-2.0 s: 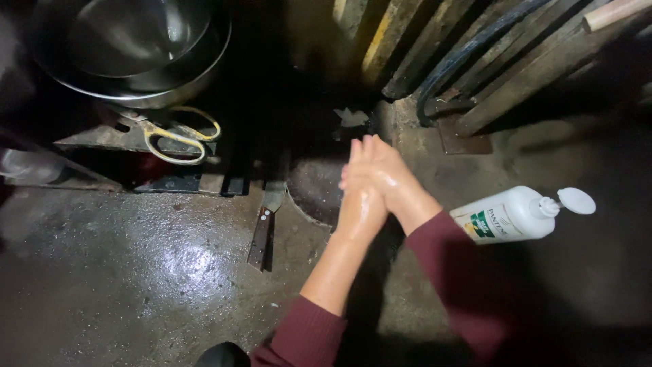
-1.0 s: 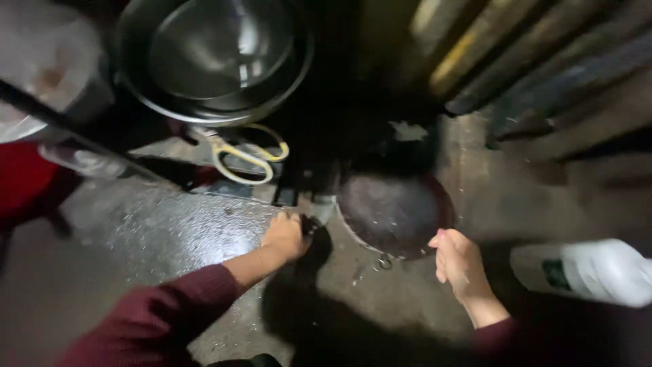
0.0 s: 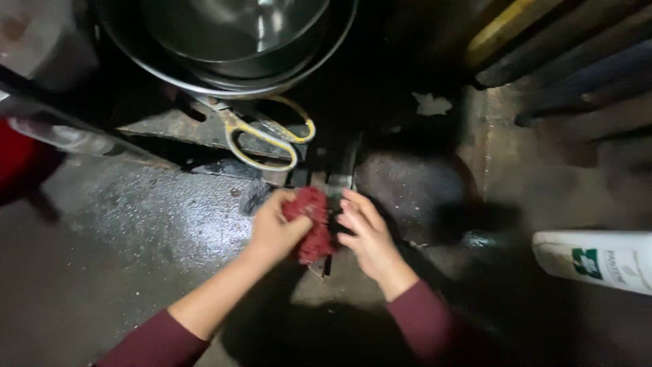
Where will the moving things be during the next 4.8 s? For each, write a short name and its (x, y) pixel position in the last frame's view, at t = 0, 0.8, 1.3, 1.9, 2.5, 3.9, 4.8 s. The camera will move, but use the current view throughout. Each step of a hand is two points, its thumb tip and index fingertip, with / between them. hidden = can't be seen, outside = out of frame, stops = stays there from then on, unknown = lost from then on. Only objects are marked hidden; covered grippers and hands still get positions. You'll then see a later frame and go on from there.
wooden-handled kitchen knife: (340, 183) (327, 193) (386, 210) (378, 205) (379, 214) (278, 178) (245, 157)
red mesh scrubbing cloth: (310, 222) (427, 206) (378, 201) (391, 176) (387, 189) (402, 165) (420, 182)
left hand: (314, 217)/(300, 201) (318, 238)/(304, 214) (367, 242)/(366, 222) (361, 233)/(361, 215) (337, 243)/(370, 221) (255, 213)/(245, 192) (226, 179)/(220, 176)
right hand: (349, 206)/(347, 195) (437, 189)/(441, 187) (394, 212)/(391, 191) (407, 192)/(400, 170) (402, 205)/(393, 194) (405, 176)/(402, 156) (405, 238)/(397, 206)

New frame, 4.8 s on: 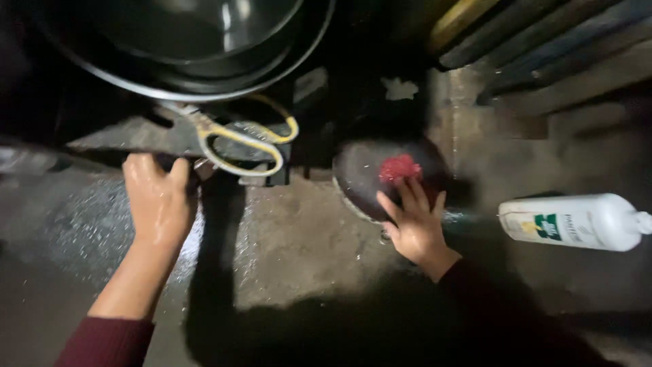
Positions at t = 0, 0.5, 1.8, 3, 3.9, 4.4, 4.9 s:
wooden-handled kitchen knife: (216, 161) (288, 229) (302, 234) (302, 234) hidden hidden hidden
red mesh scrubbing cloth: (399, 169) (427, 182) outside (454, 171) (481, 191) (438, 196) (455, 190)
left hand: (197, 187)/(191, 184) (275, 280)/(256, 252) (635, 245)/(648, 200) (432, 218)/(408, 179) unknown
right hand: (388, 225)/(380, 195) (638, 200)/(637, 176) (650, 184)/(636, 176) (438, 181)/(432, 162) (468, 200)/(451, 175) (422, 189)/(414, 180) (448, 133)/(441, 129)

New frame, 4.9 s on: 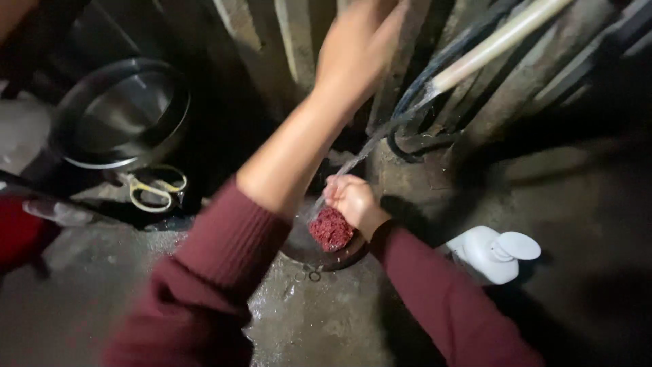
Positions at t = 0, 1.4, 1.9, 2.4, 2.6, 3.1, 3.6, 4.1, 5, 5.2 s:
red mesh scrubbing cloth: (331, 227) (333, 216) (331, 224) (320, 224) (271, 264) (276, 257) (294, 257) (289, 264) (348, 215) (310, 242)
round dark chopping board with metal ring: (322, 230) (322, 230) (325, 237) (320, 250) (319, 243) (321, 244) (322, 241) (321, 241) (315, 240) (314, 232)
left hand: (359, 61)/(356, 68) (240, 288)/(225, 273) (315, 289)/(323, 299) (315, 308)/(323, 322) (313, 310)/(320, 324) (315, 311)/(323, 323) (317, 300)/(328, 308) (318, 297)/(329, 307) (323, 292)/(333, 304) (326, 289)/(335, 305)
right hand: (330, 183)/(326, 181) (340, 230)/(328, 214) (338, 239)/(326, 226) (327, 243)/(314, 228) (285, 274)/(268, 265) (284, 259)/(273, 254) (303, 268)/(288, 255) (299, 279)/(285, 274) (348, 230)/(343, 209) (316, 259)/(308, 243)

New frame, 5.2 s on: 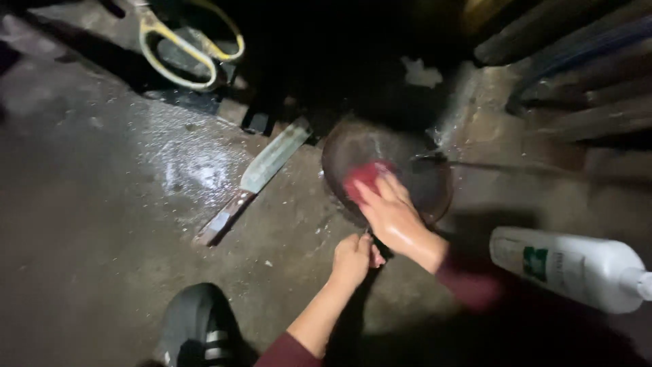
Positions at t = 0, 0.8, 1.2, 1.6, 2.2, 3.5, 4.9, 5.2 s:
wooden-handled kitchen knife: (252, 183) (271, 164) (402, 180) (397, 180) (383, 188) (415, 135) hidden (434, 122)
red mesh scrubbing cloth: (367, 181) (441, 165) (362, 180) (365, 174) (380, 168) (419, 159) (281, 105) (197, 115)
left hand: (373, 241)/(378, 262) (268, 215)/(249, 198) (371, 234)/(373, 210) (364, 229)/(366, 203) (367, 205)/(377, 199) (408, 153)/(419, 162) (414, 147)/(404, 142) (440, 139)/(436, 134)
right hand: (369, 204)/(363, 181) (448, 171)/(450, 150) (387, 195)/(375, 180) (388, 194)/(376, 176) (414, 174)/(403, 159) (417, 193)/(411, 170) (294, 68)/(295, 58) (471, 126)/(457, 122)

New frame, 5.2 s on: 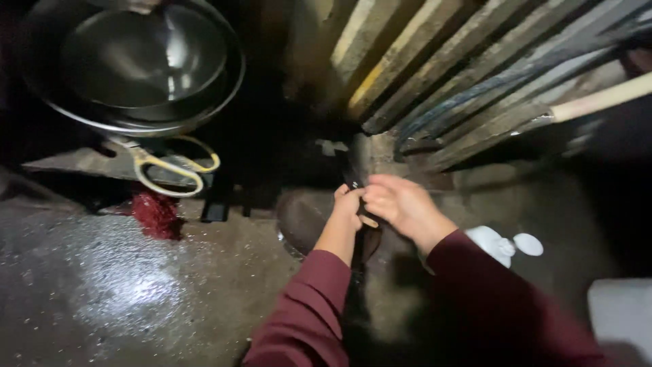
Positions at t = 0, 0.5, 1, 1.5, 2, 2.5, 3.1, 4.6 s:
wooden-handled kitchen knife: (354, 178) (367, 159) (368, 164) (368, 169) (349, 207) (345, 209) (366, 186) (376, 230)
left hand: (363, 190)/(359, 186) (369, 173)/(358, 171) (400, 179)/(390, 181) (371, 193)/(366, 178) (348, 232)/(342, 215) (348, 234)/(334, 226) (391, 198)/(363, 206) (399, 191)/(367, 179)
right hand: (382, 179)/(371, 177) (387, 159)/(380, 173) (401, 173)/(392, 188) (394, 177)/(385, 179) (384, 165)/(379, 174) (385, 161)/(378, 167) (378, 188)/(376, 188) (387, 183)/(388, 181)

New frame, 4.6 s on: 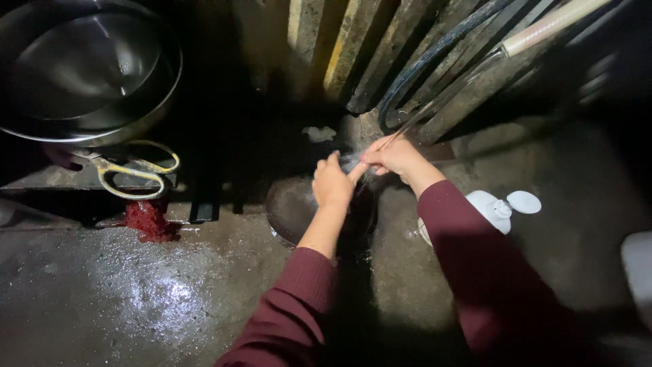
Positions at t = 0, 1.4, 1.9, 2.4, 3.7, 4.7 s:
left hand: (367, 163)/(337, 157) (385, 136)/(388, 138) (377, 154)/(377, 151) (377, 143)/(369, 133) (390, 136)/(386, 157) (355, 110)/(372, 122)
right hand: (361, 158)/(363, 157) (385, 138)/(388, 138) (376, 154)/(376, 153) (380, 139)/(377, 139) (388, 137)/(383, 131) (356, 142)/(358, 120)

